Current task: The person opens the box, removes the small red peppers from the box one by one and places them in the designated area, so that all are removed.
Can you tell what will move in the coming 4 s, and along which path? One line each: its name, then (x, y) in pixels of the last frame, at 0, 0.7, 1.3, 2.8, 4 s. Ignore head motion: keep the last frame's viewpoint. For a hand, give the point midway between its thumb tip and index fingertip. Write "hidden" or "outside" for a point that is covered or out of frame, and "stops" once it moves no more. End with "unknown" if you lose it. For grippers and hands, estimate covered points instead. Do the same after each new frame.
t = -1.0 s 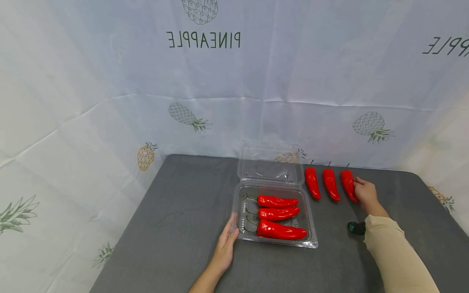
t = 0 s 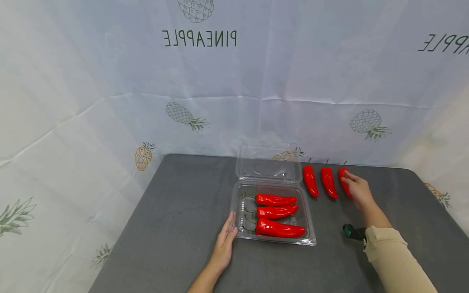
red pepper: (279, 229) (279, 229) (279, 229) (276, 222) (284, 211)

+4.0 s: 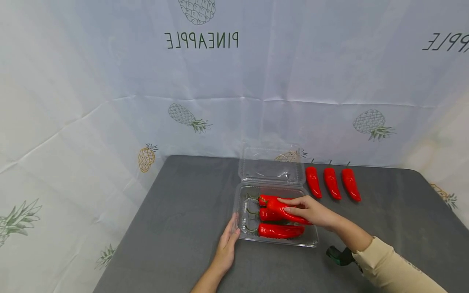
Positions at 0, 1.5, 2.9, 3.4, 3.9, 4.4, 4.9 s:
red pepper: (287, 212) (317, 190) hidden (367, 177) (367, 180) (367, 183) (367, 185)
right hand: (284, 208) (318, 182) unknown

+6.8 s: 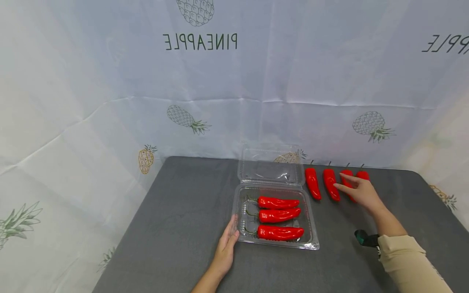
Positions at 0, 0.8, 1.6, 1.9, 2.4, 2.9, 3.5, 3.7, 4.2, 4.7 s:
red pepper: (280, 234) (280, 234) (280, 234) (280, 234) (278, 234) (278, 234) (275, 234) (276, 229) (284, 221) (301, 221)
right hand: (341, 180) (308, 192) (282, 227) (280, 235) (278, 240) (276, 239) (269, 233) (271, 228) (283, 219) (301, 216)

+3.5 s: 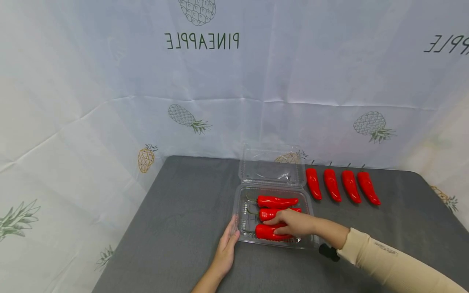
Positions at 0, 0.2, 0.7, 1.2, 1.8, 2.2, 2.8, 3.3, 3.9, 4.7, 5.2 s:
red pepper: (276, 234) (277, 229) (285, 221) (302, 222) (325, 219) (336, 220) (333, 221) (332, 222) (332, 222) (329, 211) (329, 211)
right hand: (270, 233) (272, 228) (284, 219) (302, 217) (330, 213) (343, 215) (342, 218) (341, 220) (341, 219) (329, 202) (300, 196)

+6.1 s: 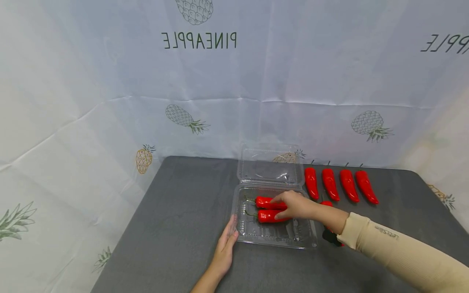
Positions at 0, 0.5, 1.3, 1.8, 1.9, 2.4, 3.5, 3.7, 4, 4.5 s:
red pepper: (276, 216) (275, 216) (275, 221) (273, 219) (273, 216) (279, 210) (310, 214) (319, 211) (335, 213) (354, 216)
right hand: (274, 214) (274, 219) (274, 226) (269, 221) (268, 219) (274, 207) (309, 207) (321, 205) (339, 205) (359, 210)

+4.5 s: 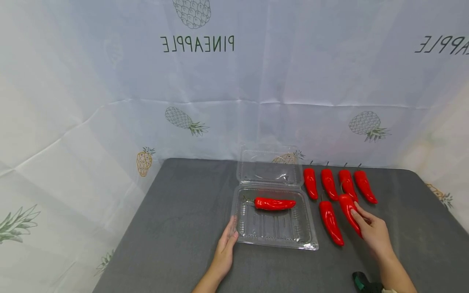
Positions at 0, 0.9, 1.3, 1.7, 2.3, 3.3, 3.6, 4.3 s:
right hand: (358, 209) (355, 213) (357, 214) (357, 213) (348, 206) (303, 187) (297, 186) (272, 194)

